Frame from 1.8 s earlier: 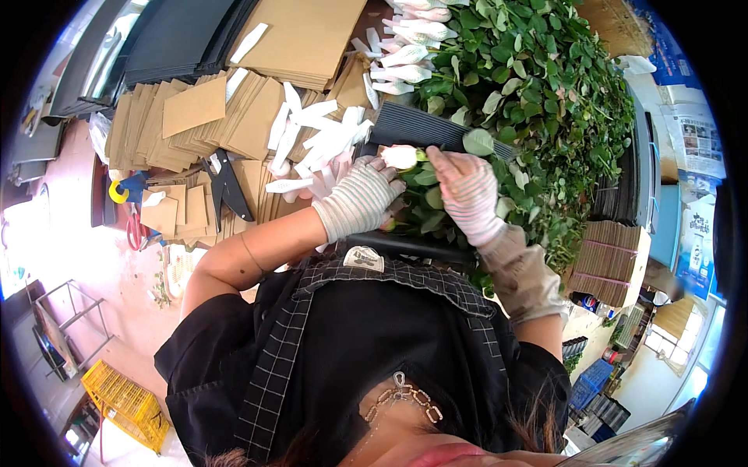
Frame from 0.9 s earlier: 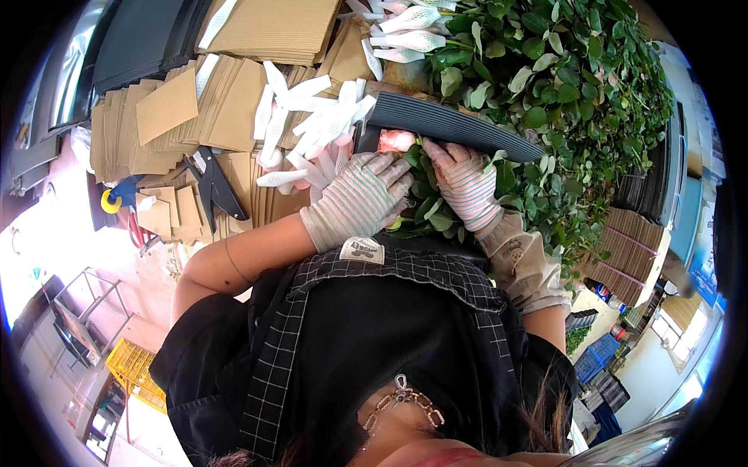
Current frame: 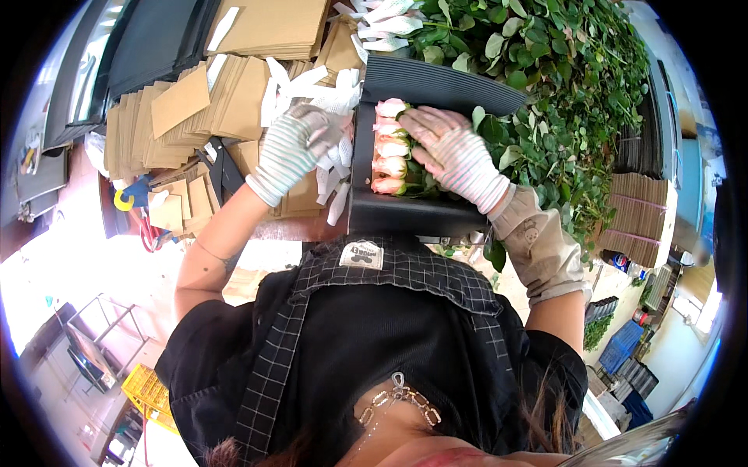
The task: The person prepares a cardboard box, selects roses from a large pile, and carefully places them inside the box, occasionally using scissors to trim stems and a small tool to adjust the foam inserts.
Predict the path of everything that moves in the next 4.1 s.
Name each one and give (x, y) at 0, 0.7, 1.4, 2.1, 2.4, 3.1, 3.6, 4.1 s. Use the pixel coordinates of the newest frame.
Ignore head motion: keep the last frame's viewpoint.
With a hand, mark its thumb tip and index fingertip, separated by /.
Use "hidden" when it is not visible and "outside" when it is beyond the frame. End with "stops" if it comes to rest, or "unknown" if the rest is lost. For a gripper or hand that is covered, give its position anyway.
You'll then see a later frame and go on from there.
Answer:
black corrugated wrapping sheet: (427, 146) (427, 146) (431, 138) (420, 136) (432, 130) (423, 156) (423, 148) (423, 148)
small brown cardboard piece: (180, 100) (180, 100) (180, 100) (180, 100) (180, 100) (188, 97) (328, 112) (400, 141)
left hand: (333, 139)/(333, 123) (381, 176)/(399, 153) (394, 157)/(398, 119) (353, 115)/(363, 130) (363, 115)/(374, 131) (191, 130)/(184, 83) (301, 122)/(313, 109) (390, 132)/(381, 130)
right hand: (415, 148)/(404, 118) (406, 154)/(418, 154) (413, 234)/(402, 168) (411, 171)/(409, 120) (442, 207)/(437, 138) (413, 189)/(401, 129) (408, 183)/(417, 116) (399, 174)/(402, 121)

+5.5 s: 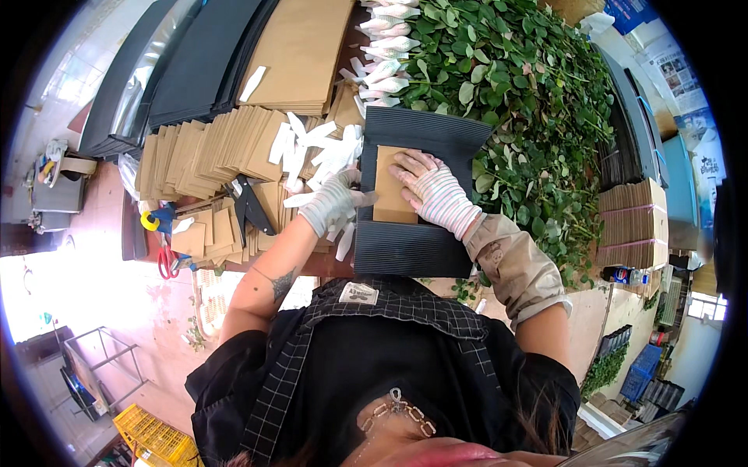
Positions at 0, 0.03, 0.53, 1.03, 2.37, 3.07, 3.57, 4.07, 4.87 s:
pink rose with leafy stem: hidden hidden hidden hidden hidden hidden (691, 105) (504, 147) (399, 233)
left hand: (375, 196)/(371, 185) (374, 198)/(370, 186) (391, 214)/(411, 170) (392, 220)/(414, 184) (398, 224)/(410, 188) (393, 229)/(409, 184) (399, 228)/(416, 184) (398, 188)/(408, 168) (365, 229)/(378, 218)
right hand: (403, 205)/(394, 168) (402, 206)/(394, 168) (403, 209)/(395, 166) (434, 238)/(433, 226) unknown

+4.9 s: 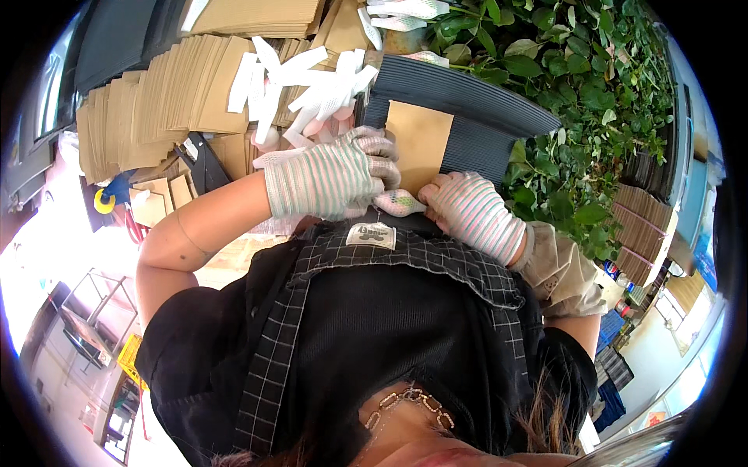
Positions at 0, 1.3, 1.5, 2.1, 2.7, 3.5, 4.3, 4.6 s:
pink rose with leafy stem: (401, 203) (425, 203) (420, 205) (399, 203) stops
pink rose with leafy stem: hidden (520, 5) hidden (399, 172) (401, 180) (396, 176) (400, 169) (413, 163)
white foam net sleeve: hidden outside (469, 41) (395, 171) (396, 180) (320, 114) hidden hidden
left hand: (360, 203)/(377, 192) (390, 213)/(404, 202) (391, 213)/(401, 201) (392, 211)/(404, 198) (366, 182)/(368, 165) (317, 162)/(321, 138) (383, 197)/(400, 165) (371, 197)/(366, 160)
right hand: (432, 215)/(432, 203) (512, 73)/(512, 68) (681, 192)/(680, 159) (438, 184)/(436, 171) (434, 194)/(439, 187) (439, 191)/(420, 161) (423, 192)/(431, 176) (437, 182)/(437, 161)

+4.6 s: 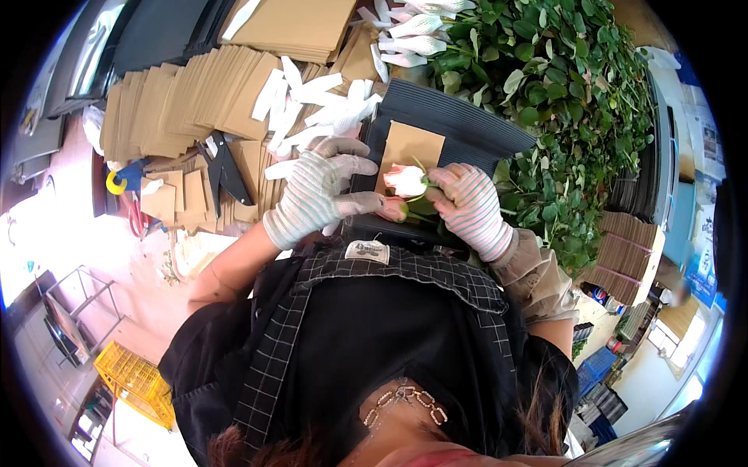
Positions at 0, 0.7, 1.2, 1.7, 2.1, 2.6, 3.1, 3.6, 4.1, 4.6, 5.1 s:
pink rose with leafy stem: (408, 180) (477, 174) (494, 171) (495, 176) (501, 183) (519, 173) (521, 176) (588, 277) (570, 341) (560, 343) (559, 344)
metal tweezers: hidden hidden hidden hidden hidden hidden (433, 251) (458, 293) (541, 459) (543, 458) (549, 452)
left hand: (370, 204)/(368, 171) (485, 208)/(499, 158) (514, 211)/(524, 181) (516, 208)/(533, 186) (525, 212)/(540, 189) (532, 201)/(547, 176) (533, 205)/(548, 181) (569, 296)/(579, 277) (543, 340)/(568, 329) (538, 334)/(566, 328) (537, 336)/(573, 330)
right hand: (429, 198)/(429, 179) (506, 194)/(512, 170) (407, 230)/(400, 213) (402, 228)/(402, 213) (399, 224)/(402, 210) (397, 235)/(399, 239) (457, 255)/(450, 247) (454, 292)/(448, 285) (542, 440)/(553, 450) (531, 435)/(553, 440) (529, 429)/(551, 435)

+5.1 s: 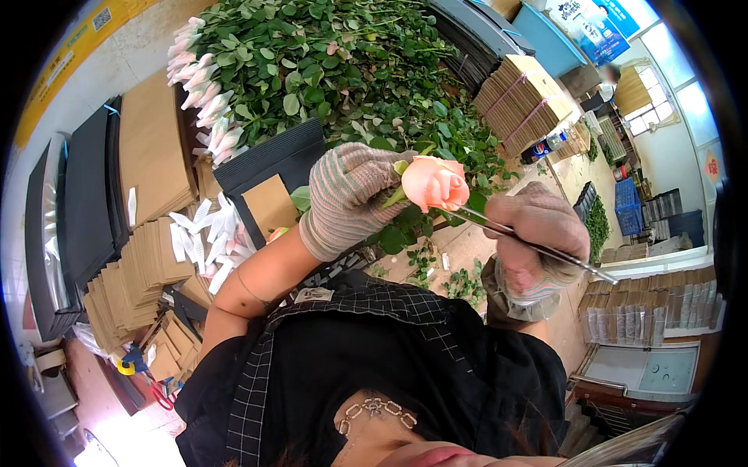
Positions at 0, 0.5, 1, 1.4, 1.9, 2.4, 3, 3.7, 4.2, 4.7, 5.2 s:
pink rose with leafy stem: (278, 235) (278, 235) (278, 235) (278, 235) (278, 235) (278, 235) (278, 235) (300, 242) (294, 244) (288, 245) (282, 247)
pink rose with leafy stem: (432, 183) (422, 175) (415, 209) (422, 214) (424, 218) (268, 163) (273, 189) (270, 221) (257, 233) (226, 238) (266, 43)
metal tweezers: (532, 243) (509, 250) (529, 295) (522, 268) (508, 223) hidden hidden hidden hidden hidden hidden
left hand: (415, 201)/(414, 163) (411, 195)/(400, 165) (403, 200)/(403, 167) (403, 209)/(406, 179) (408, 214)/(414, 183) (291, 164)/(277, 142) (282, 208)/(267, 172) (299, 254)/(307, 242) (293, 259)/(304, 248) (277, 268)/(282, 243) (277, 259)/(286, 243)
right hand: (473, 252)/(499, 228) (454, 231)/(478, 238) (503, 321)/(518, 293) (481, 269)/(508, 261) (463, 225)/(476, 216) (336, 270)/(320, 266) (314, 175)/(297, 167) (307, 196)/(290, 196) (298, 214)/(280, 211) (271, 224)/(271, 214) (244, 117)/(242, 101)

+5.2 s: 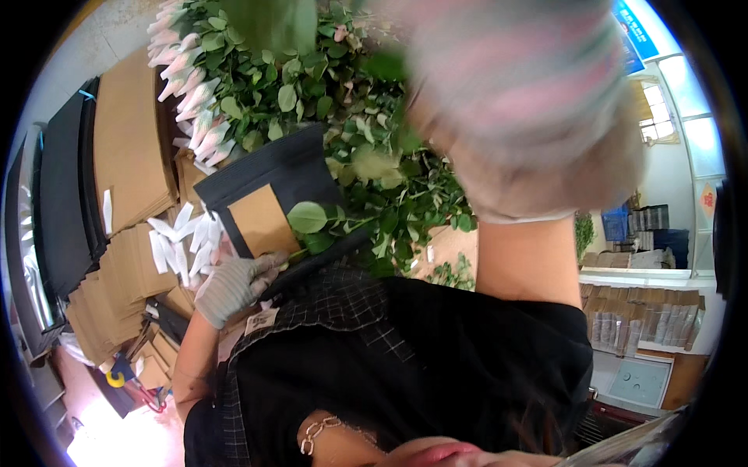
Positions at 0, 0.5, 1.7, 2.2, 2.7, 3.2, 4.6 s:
pink rose with leafy stem: (280, 259) (289, 257) (297, 258) (278, 257) stops
pink rose with leafy stem: (292, 23) (616, 62) hidden hidden hidden hidden hidden
rose in white foam net: hidden hidden hidden hidden (206, 30) hidden (197, 71)
left hand: (273, 271)/(284, 253) (281, 268)/(288, 253) (289, 282)/(301, 260) (290, 255)/(286, 227) (292, 260)/(291, 239) (285, 258)/(289, 232) (277, 262)/(281, 242)
right hand: (250, 128)/(249, 101) outside (326, 229)/(289, 222) (327, 231)/(296, 224) (261, 41)/(261, 29) unknown

